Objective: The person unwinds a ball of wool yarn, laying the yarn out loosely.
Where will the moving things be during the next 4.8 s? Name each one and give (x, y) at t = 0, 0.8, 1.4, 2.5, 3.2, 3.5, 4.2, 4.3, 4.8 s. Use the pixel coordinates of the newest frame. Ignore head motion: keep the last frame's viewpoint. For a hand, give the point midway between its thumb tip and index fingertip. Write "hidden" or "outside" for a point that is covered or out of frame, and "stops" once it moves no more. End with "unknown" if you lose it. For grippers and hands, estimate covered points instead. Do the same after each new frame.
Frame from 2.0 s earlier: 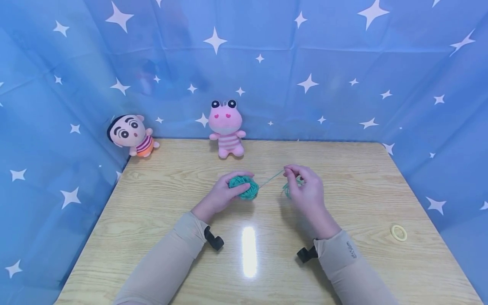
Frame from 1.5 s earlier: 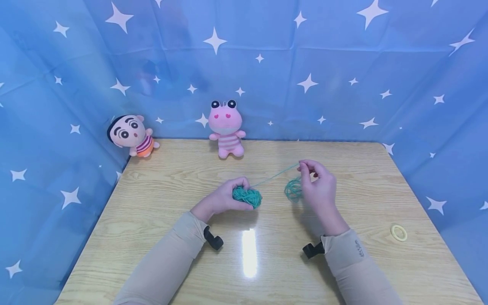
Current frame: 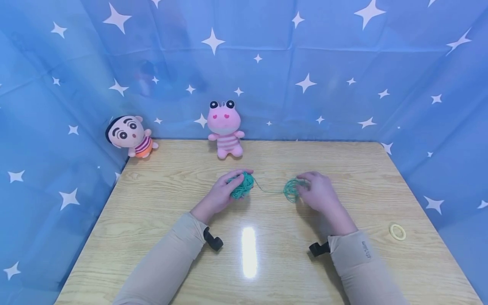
green ball of wool yarn: (243, 186) (243, 188) (239, 187) (227, 177) (241, 183) (240, 180) (242, 183) (242, 184) (242, 191)
left hand: (254, 175) (259, 185) (254, 179) (241, 170) (251, 172) (251, 175) (257, 181) stops
right hand: (301, 181) (269, 192) (283, 181) (314, 172) (323, 174) (311, 183) (268, 186) (270, 185) (282, 178)

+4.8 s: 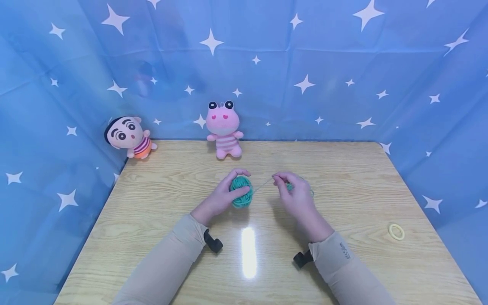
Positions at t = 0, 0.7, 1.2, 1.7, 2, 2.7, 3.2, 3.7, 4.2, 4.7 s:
green ball of wool yarn: (241, 191) (243, 188) (237, 184) (235, 179) (237, 179) (241, 182) (243, 187) (239, 191) (236, 182) (228, 178)
left hand: (255, 182) (256, 185) (249, 175) (244, 173) (246, 173) (244, 175) (253, 187) (249, 182) (248, 181) (239, 170)
right hand: (281, 178) (311, 164) (322, 168) (313, 181) (272, 181) (280, 181) (291, 175) (307, 166) (323, 163) (326, 164)

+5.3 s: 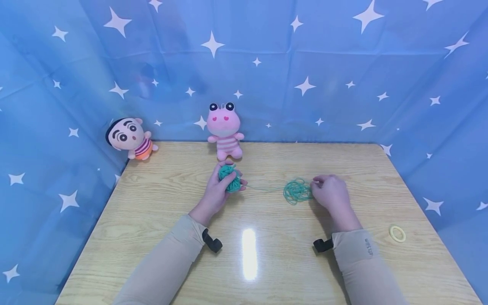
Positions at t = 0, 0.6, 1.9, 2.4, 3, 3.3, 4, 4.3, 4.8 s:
green ball of wool yarn: (230, 179) (236, 182) (240, 182) (234, 180) (230, 179) (229, 179) (233, 181) (232, 180) (239, 183)
left hand: (240, 167) (248, 173) (249, 172) (245, 175) (237, 168) (239, 167) (242, 173) (243, 170) (243, 174)
right hand: (318, 180) (259, 192) (319, 164) (322, 163) (333, 168) (324, 180) (255, 193) (259, 195) (285, 177)

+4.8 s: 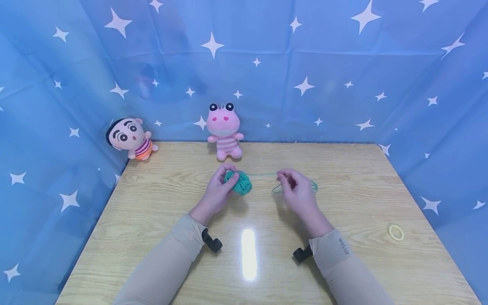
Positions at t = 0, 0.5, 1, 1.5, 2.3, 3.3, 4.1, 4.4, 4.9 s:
green ball of wool yarn: (239, 182) (233, 185) (230, 180) (227, 180) (230, 182) (234, 185) (234, 182) stops
right hand: (285, 176) (305, 165) (319, 167) (330, 169) (310, 176) (277, 179) (304, 171) (309, 170) (327, 168)

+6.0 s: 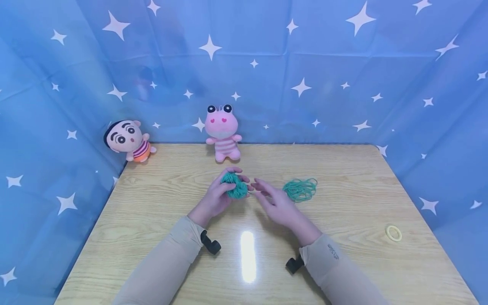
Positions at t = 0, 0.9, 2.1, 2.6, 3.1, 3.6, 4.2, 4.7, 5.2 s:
right hand: (261, 186) (287, 172) (318, 168) (327, 175) (288, 180) (251, 193) (280, 174) (306, 169) (326, 169)

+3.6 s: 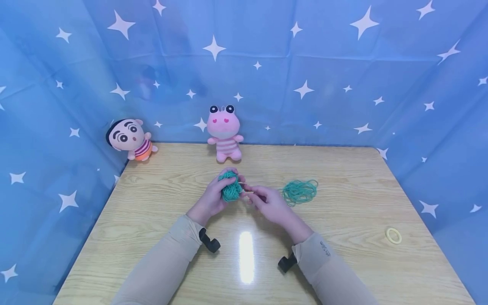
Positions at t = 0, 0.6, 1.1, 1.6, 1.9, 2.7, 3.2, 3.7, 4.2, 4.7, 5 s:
green ball of wool yarn: (230, 186) (230, 187) (229, 185) (231, 183) (231, 183) (233, 184) (234, 187) (241, 188) (239, 186) (234, 180) (233, 180)
left hand: (243, 176) (246, 176) (243, 177) (242, 175) (242, 175) (245, 176) (247, 180) (247, 179) (252, 185) (247, 177) (245, 171)
right hand: (253, 193) (282, 175) (308, 170) (327, 171) (334, 174) (285, 184) (257, 199) (271, 187) (273, 185) (274, 185) (278, 183)

